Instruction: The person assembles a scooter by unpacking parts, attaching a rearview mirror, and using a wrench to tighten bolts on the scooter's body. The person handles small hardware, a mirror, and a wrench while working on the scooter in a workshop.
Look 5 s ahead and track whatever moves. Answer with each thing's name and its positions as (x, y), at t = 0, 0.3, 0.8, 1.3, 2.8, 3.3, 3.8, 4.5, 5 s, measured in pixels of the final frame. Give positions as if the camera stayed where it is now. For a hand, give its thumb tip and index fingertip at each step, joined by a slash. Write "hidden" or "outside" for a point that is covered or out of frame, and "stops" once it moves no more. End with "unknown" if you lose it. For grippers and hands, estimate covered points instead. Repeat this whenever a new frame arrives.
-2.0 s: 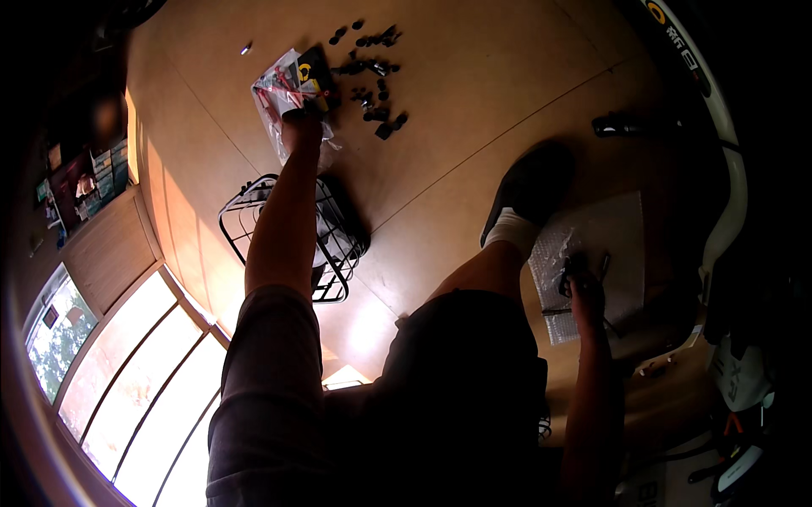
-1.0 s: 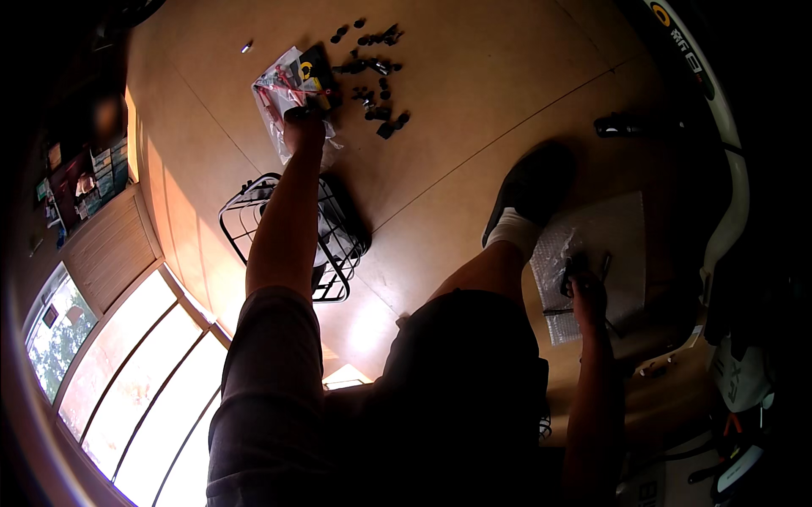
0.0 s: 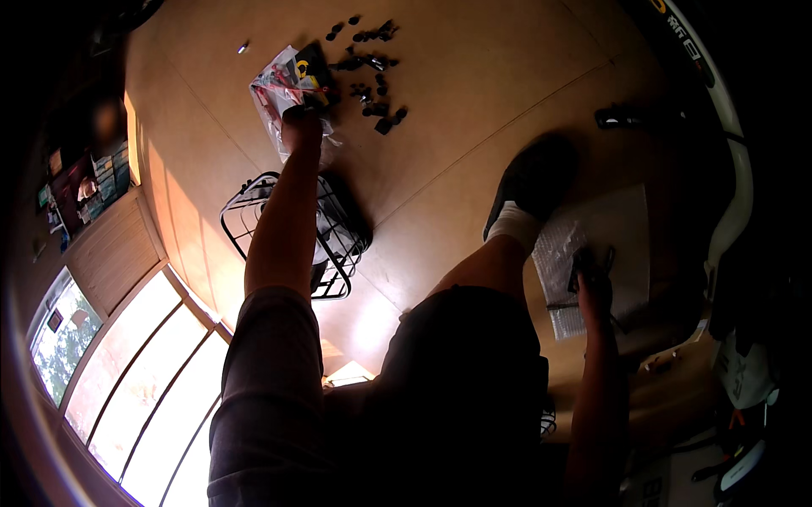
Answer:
left hand: (309, 111)/(302, 111) (312, 107)/(308, 112) (484, 151)/(471, 165) (543, 198)/(525, 202) (547, 196)/(531, 200) (547, 196)/(534, 198) (545, 198)/(538, 194) (518, 187)/(516, 191) (352, 79)/(335, 85)
right hand: (579, 268)/(577, 273) (579, 268)/(575, 273) (566, 284)/(566, 281) (671, 293)/(669, 282) (694, 273)/(695, 274) (696, 274)/(701, 274) (699, 276)/(704, 272) (699, 274)/(701, 278) (596, 251)/(602, 243)

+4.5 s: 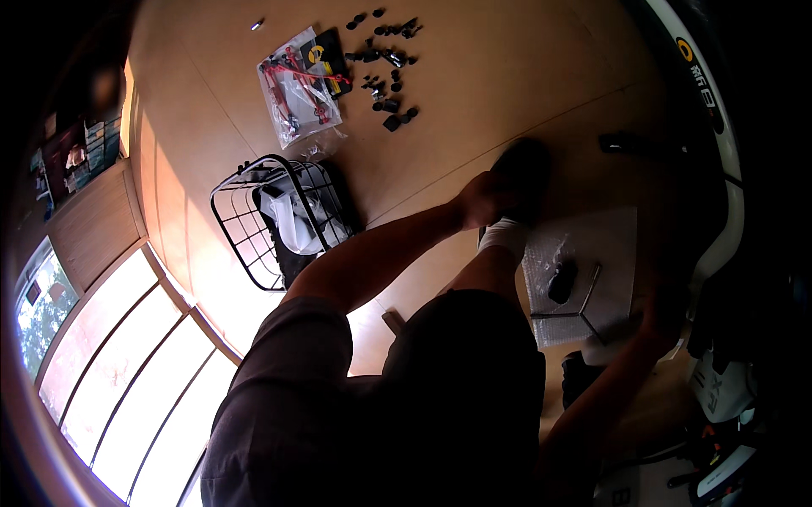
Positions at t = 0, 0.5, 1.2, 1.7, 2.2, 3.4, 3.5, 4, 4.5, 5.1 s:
clear plastic bag with red printed contents: (296, 91) (296, 91) (296, 91) (279, 67) (272, 65) (291, 84) stops
dark booklet with yellow logo: (326, 61) (326, 61) (318, 52) (308, 61) (293, 71) (331, 66) stops
small dark bolts: hidden hidden hidden hidden hidden (374, 51) (373, 51) (365, 50) (357, 52) (447, 105)
left hand: (519, 198)/(515, 202) (370, 71)/(351, 74) (344, 75)/(302, 68) (306, 76)/(287, 76) (287, 78)/(273, 84) (379, 70)/(368, 63) (400, 66)/(391, 57) (386, 63)/(380, 58) (360, 62)/(365, 58) (438, 93)/(457, 85)
right hand: (679, 297)/(681, 301) (583, 267)/(589, 260) (537, 282)/(570, 258) stops

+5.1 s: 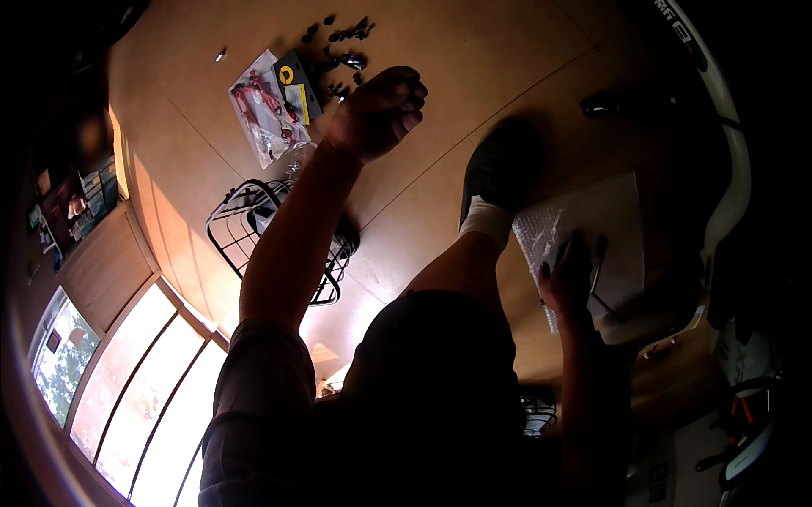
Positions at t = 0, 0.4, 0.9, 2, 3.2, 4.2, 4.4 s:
small dark bolts: (406, 99) (440, 143) hidden hidden (621, 390) (593, 388) (578, 386)
left hand: (394, 89)/(413, 76) (437, 126)/(455, 126) (499, 181)/(504, 191) (334, 199)/(350, 223) (639, 393)/(618, 377) (583, 399)/(582, 370) (581, 394)/(579, 366)
right hand: (546, 266)/(577, 233) (546, 264)/(577, 232) (545, 266)/(578, 232) (586, 444)/(613, 429) (617, 403)/(630, 400) (581, 395)/(599, 383) (576, 395)/(594, 385)

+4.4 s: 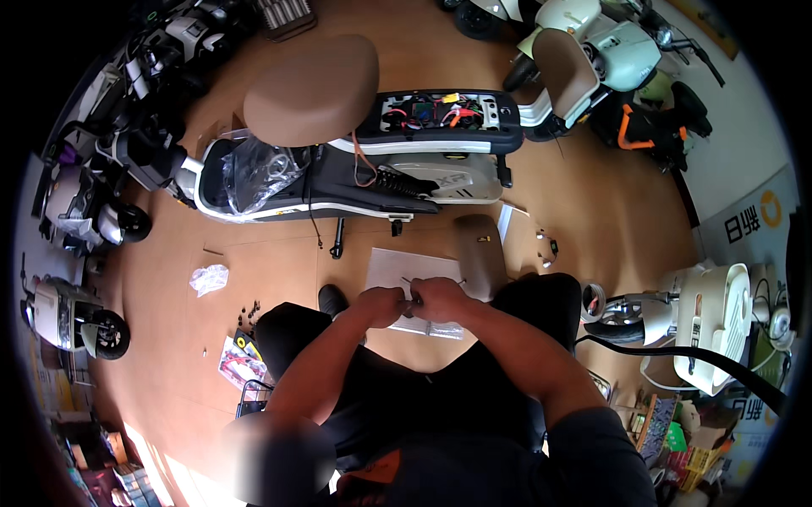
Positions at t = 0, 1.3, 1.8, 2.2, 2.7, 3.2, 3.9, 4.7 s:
Y-shaped metal socket wrench: (429, 322) (429, 322) (429, 322) (429, 322) (429, 322) (429, 322) (431, 297) (462, 293)
small dark bolts: (409, 305) (404, 299) (405, 299) (405, 300) (408, 302) (415, 280) (418, 264) (435, 210)
left hand: (409, 304)/(400, 303) (402, 309)/(397, 301) (401, 308)/(396, 301) (400, 308)/(395, 302) (402, 307)/(397, 305) (413, 276)/(414, 279) (410, 246)/(422, 251) (436, 196)/(444, 202)
right hand: (412, 308)/(420, 296) (408, 308)/(414, 296) (406, 308)/(414, 296) (408, 309)/(414, 296) (415, 310)/(417, 298) (412, 288)/(421, 276) (437, 298)/(438, 291) (457, 287)/(455, 280)

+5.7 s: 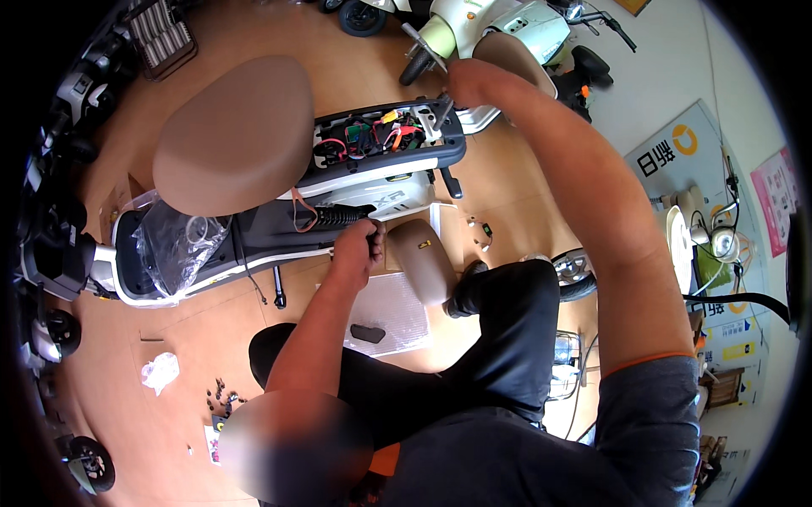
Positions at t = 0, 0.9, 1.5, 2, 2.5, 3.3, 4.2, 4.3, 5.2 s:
Y-shaped metal socket wrench: (457, 76) (451, 80) (441, 84) (437, 86) (435, 91) (436, 90) (446, 71) (446, 67) (456, 82)
small dark bolts: (374, 242) (395, 254) hidden hidden hidden hidden hidden hidden hidden
left hand: (373, 226)/(379, 230) (393, 239)/(400, 245) (387, 173)/(394, 175) (430, 132)/(426, 129) (432, 126)/(428, 110) (432, 129)/(427, 117) (434, 114)/(430, 102) (434, 113)/(432, 102) (442, 117)/(440, 108)
right hand: (448, 97)/(460, 95) (442, 95)/(438, 75) (431, 87)/(428, 77) (416, 87)/(432, 85) (419, 78)/(436, 90) (446, 79)/(425, 66) (452, 86)/(456, 79) (451, 88)/(458, 84) (447, 99)/(466, 92)

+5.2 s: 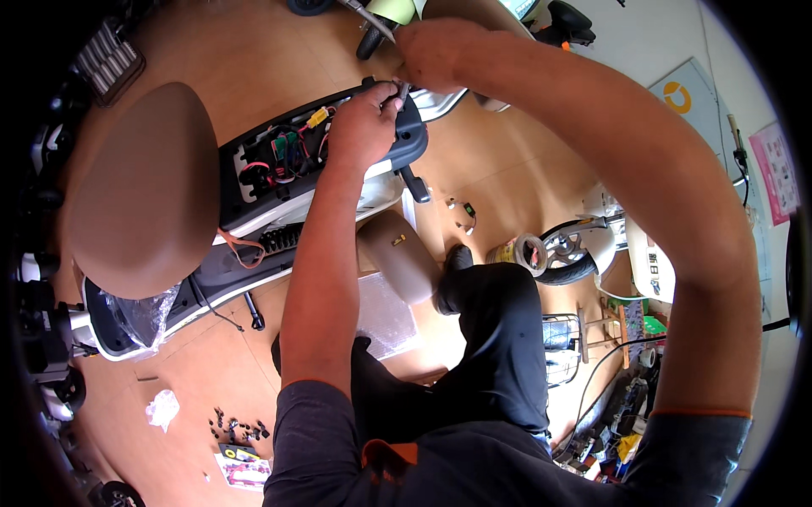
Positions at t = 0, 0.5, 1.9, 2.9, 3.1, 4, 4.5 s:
Y-shaped metal socket wrench: (414, 55) (410, 45) (392, 57) (385, 45) (400, 50) (376, 45) (349, 84)
left hand: (400, 102)/(396, 90) (403, 101)/(394, 90) (401, 101)/(392, 93) (384, 91)/(383, 84) (387, 90)/(388, 82) (381, 96)/(379, 86) (371, 104)/(362, 99)
right hand: (403, 79)/(427, 66) (415, 72)/(427, 52) (386, 40)/(360, 29) (383, 66)/(378, 49) (396, 61)/(390, 45) (386, 57)/(380, 43) (377, 95)/(367, 79)

